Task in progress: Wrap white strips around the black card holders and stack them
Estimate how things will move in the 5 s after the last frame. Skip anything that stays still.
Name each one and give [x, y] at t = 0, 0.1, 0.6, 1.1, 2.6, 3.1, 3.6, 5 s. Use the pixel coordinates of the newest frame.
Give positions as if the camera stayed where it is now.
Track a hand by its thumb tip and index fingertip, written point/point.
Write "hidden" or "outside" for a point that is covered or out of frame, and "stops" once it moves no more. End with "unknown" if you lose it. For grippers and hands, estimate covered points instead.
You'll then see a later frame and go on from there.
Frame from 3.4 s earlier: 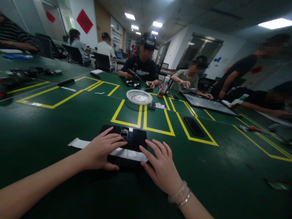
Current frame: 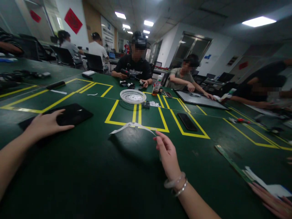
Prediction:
black rectangular card holder: hidden [81, 121] [121, 152] [119, 150] [39, 116] [34, 121] [34, 121] hidden
white flat strip: [139, 127] [145, 121] [158, 111] [109, 158] [38, 121] [40, 126] [110, 145] [154, 127]
right hand: [157, 138]/[155, 132] [163, 135]/[161, 130] [162, 136]/[161, 128] [133, 169]/[129, 163] [137, 164]/[132, 157] [137, 164]/[132, 157] [136, 165]/[132, 152] [158, 135]/[156, 133]

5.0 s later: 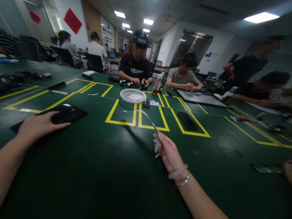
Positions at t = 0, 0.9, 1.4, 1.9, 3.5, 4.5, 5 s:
black rectangular card holder: hidden [118, 150] [118, 150] [118, 150] hidden [36, 120] [68, 131]
white flat strip: [154, 126] [115, 150] [109, 154] [106, 155] hidden [117, 147] [146, 130]
right hand: [158, 134]/[156, 131] [137, 159]/[132, 155] [134, 166]/[129, 157] [131, 170]/[127, 158] [138, 161]/[133, 155] [141, 158]/[135, 152] [154, 142]/[153, 137]

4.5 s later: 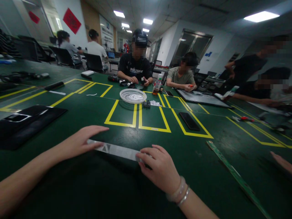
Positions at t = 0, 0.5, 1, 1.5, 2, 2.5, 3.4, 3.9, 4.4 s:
black rectangular card holder: [29, 123] [64, 135] [94, 145] [119, 153] [119, 152] [119, 152] [58, 118] [46, 120] [34, 122]
white flat strip: [116, 150] [147, 131] [148, 127] [146, 128] [107, 158] [108, 159] [53, 125] [50, 127] [47, 129]
right hand: [142, 162]/[136, 156] [155, 144]/[154, 140] [158, 141]/[156, 135] [156, 142]/[153, 135] [140, 165]/[132, 162] [137, 170]/[131, 164] [139, 165]/[134, 160] stops

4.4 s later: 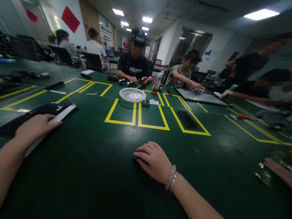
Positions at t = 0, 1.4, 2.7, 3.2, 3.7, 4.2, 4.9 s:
black rectangular card holder: [36, 120] [42, 120] [124, 151] [124, 151] [124, 151] [124, 151] [115, 144]
white flat strip: [49, 127] [140, 126] [115, 152] [108, 153] [113, 154] [114, 154] [102, 146]
left hand: [63, 120]/[55, 117] [60, 123]/[48, 121] [108, 152]/[119, 145] [100, 155]/[110, 147] [109, 162]/[115, 138] [114, 175]/[127, 140] [110, 161]/[121, 135]
right hand: [139, 160]/[134, 155] [153, 139]/[154, 131] [139, 159]/[133, 152] [137, 163]/[133, 160] [133, 168]/[132, 160] [138, 157]/[134, 153] [142, 152]/[138, 143]

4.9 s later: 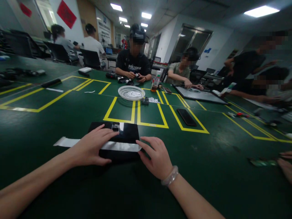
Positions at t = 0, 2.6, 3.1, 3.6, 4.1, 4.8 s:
black rectangular card holder: [113, 142] [31, 120] [31, 120] [28, 119] [68, 131] [122, 146]
white flat strip: [100, 145] [49, 120] [116, 155] [133, 130] [153, 120] [147, 107]
left hand: [109, 159]/[119, 133] [61, 118]/[55, 114] [111, 156]/[124, 151] [57, 116]/[32, 114] unknown
right hand: [141, 150]/[137, 141] [144, 148]/[138, 143] [132, 162]/[130, 149] [148, 140]/[148, 132] [160, 129]/[157, 128] [156, 133]/[155, 127]

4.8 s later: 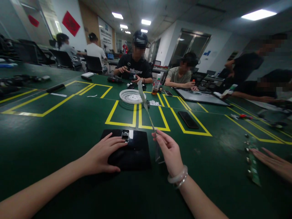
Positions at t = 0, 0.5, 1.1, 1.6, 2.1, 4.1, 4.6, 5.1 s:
black rectangular card holder: [124, 150] [123, 150] [123, 150] [123, 150] [123, 150] [21, 123] [22, 126] [22, 126]
white flat strip: [148, 111] [115, 155] [116, 155] [117, 155] [115, 156] [26, 127] [68, 121] [121, 155]
left hand: [117, 168]/[128, 145] [119, 166]/[126, 160] [117, 170]/[128, 147] [116, 168]/[131, 156] [119, 168]/[128, 156] [46, 123]/[46, 123] [78, 119]/[77, 113] [114, 156]/[124, 149]
right hand: [157, 137]/[156, 130] [138, 163]/[135, 161] [138, 162]/[134, 159] [140, 160]/[137, 158] [139, 162]/[138, 163] [140, 157]/[145, 158] [143, 155]/[149, 160] [140, 160]/[137, 148]

